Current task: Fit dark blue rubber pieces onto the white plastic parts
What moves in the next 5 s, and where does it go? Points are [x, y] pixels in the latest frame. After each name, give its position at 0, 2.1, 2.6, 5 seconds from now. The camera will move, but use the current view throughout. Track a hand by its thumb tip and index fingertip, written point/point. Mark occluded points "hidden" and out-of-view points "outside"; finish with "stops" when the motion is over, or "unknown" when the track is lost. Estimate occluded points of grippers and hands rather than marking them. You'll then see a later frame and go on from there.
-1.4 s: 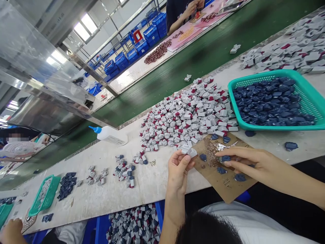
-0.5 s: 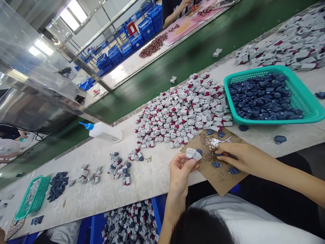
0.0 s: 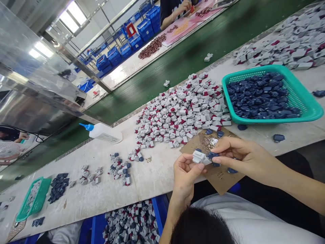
white plastic part: [167, 83] [147, 96] [153, 144] [183, 159]
dark blue rubber piece: hidden hidden [235, 142] [213, 152]
left hand: [206, 163]/[197, 161] [145, 88]/[146, 90] [153, 139]/[151, 140] [193, 161]/[188, 154]
right hand: [211, 160]/[212, 156] [253, 94]/[238, 102] [236, 138]/[222, 138] [211, 156]/[211, 154]

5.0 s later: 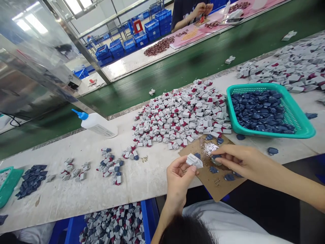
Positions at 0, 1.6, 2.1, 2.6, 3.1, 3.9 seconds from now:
white plastic part: [152, 91] [152, 91] [128, 92] [149, 114] [186, 154] [199, 171]
dark blue rubber piece: hidden hidden hidden hidden [258, 113] [217, 160]

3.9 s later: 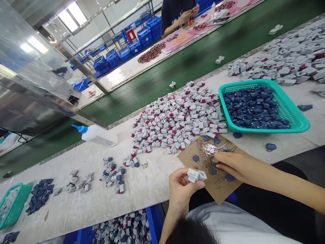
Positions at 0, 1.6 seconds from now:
left hand: [209, 183]/[198, 174] [128, 142]/[126, 136]
right hand: [216, 163]/[224, 169] [240, 115]/[244, 114]

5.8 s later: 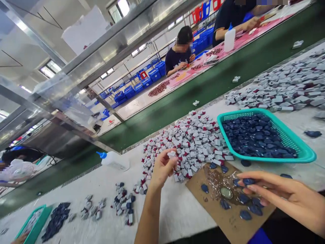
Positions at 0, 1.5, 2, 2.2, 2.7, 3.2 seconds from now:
white plastic part: [172, 155] [200, 195] [200, 197] [203, 196] [215, 204] [231, 210]
dark blue rubber piece: [248, 182] hidden [216, 192] [213, 195] [224, 203] [245, 222]
left hand: [176, 155]/[175, 150] [204, 200]/[199, 198] [205, 201]/[199, 198] [210, 202]/[202, 200] [225, 211]/[213, 206] [241, 219]/[229, 205]
right hand: [248, 187]/[238, 180] [237, 194]/[229, 200] [217, 192]/[218, 193] [215, 197]/[216, 197] [219, 203]/[228, 210] [215, 167]/[215, 183]

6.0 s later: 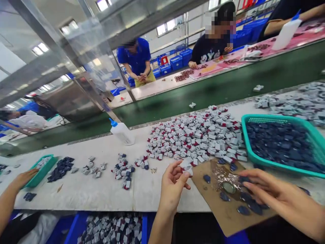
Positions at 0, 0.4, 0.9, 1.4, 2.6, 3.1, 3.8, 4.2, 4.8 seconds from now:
white plastic part: [186, 166] [202, 190] [211, 194] [223, 208] hidden hidden hidden hidden hidden
dark blue rubber piece: [244, 180] [230, 187] [233, 194] [238, 213] hidden hidden hidden hidden hidden
white plastic part: [192, 105] [192, 105] [192, 105] [192, 105] [192, 105] [165, 102] [192, 164] [204, 189] [200, 186]
dark blue rubber piece: hidden hidden hidden hidden hidden hidden [246, 187] [237, 187] [229, 189]
left hand: [192, 172]/[183, 163] [210, 194]/[201, 192] [219, 203]/[207, 196] [241, 233]/[219, 207] [158, 127]/[156, 120] [163, 110]/[161, 110] [193, 172]/[187, 175] [209, 194]/[207, 196] [208, 192]/[204, 196]
right hand: [241, 187]/[236, 182] [229, 190]/[229, 192] [229, 197]/[228, 194] [232, 218]/[236, 222] unknown

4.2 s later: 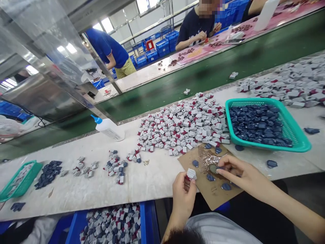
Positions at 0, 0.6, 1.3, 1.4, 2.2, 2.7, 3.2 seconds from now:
white plastic part: [191, 174] [187, 171] [198, 176] [199, 177] [208, 187] stops
dark blue rubber piece: [220, 167] [213, 170] [211, 179] [212, 180] [220, 193] [220, 191] [218, 187]
left hand: [197, 177]/[195, 179] [195, 175]/[192, 179] [204, 183]/[201, 185] [204, 184]/[201, 185] [212, 194]/[215, 198] [211, 195]/[216, 191] [214, 192]/[213, 190]
right hand: [216, 169]/[218, 169] [213, 169]/[215, 173] [209, 183]/[213, 181] [208, 184]/[213, 183] [216, 196]/[222, 198] [219, 195]/[226, 203] [215, 193]/[223, 199]

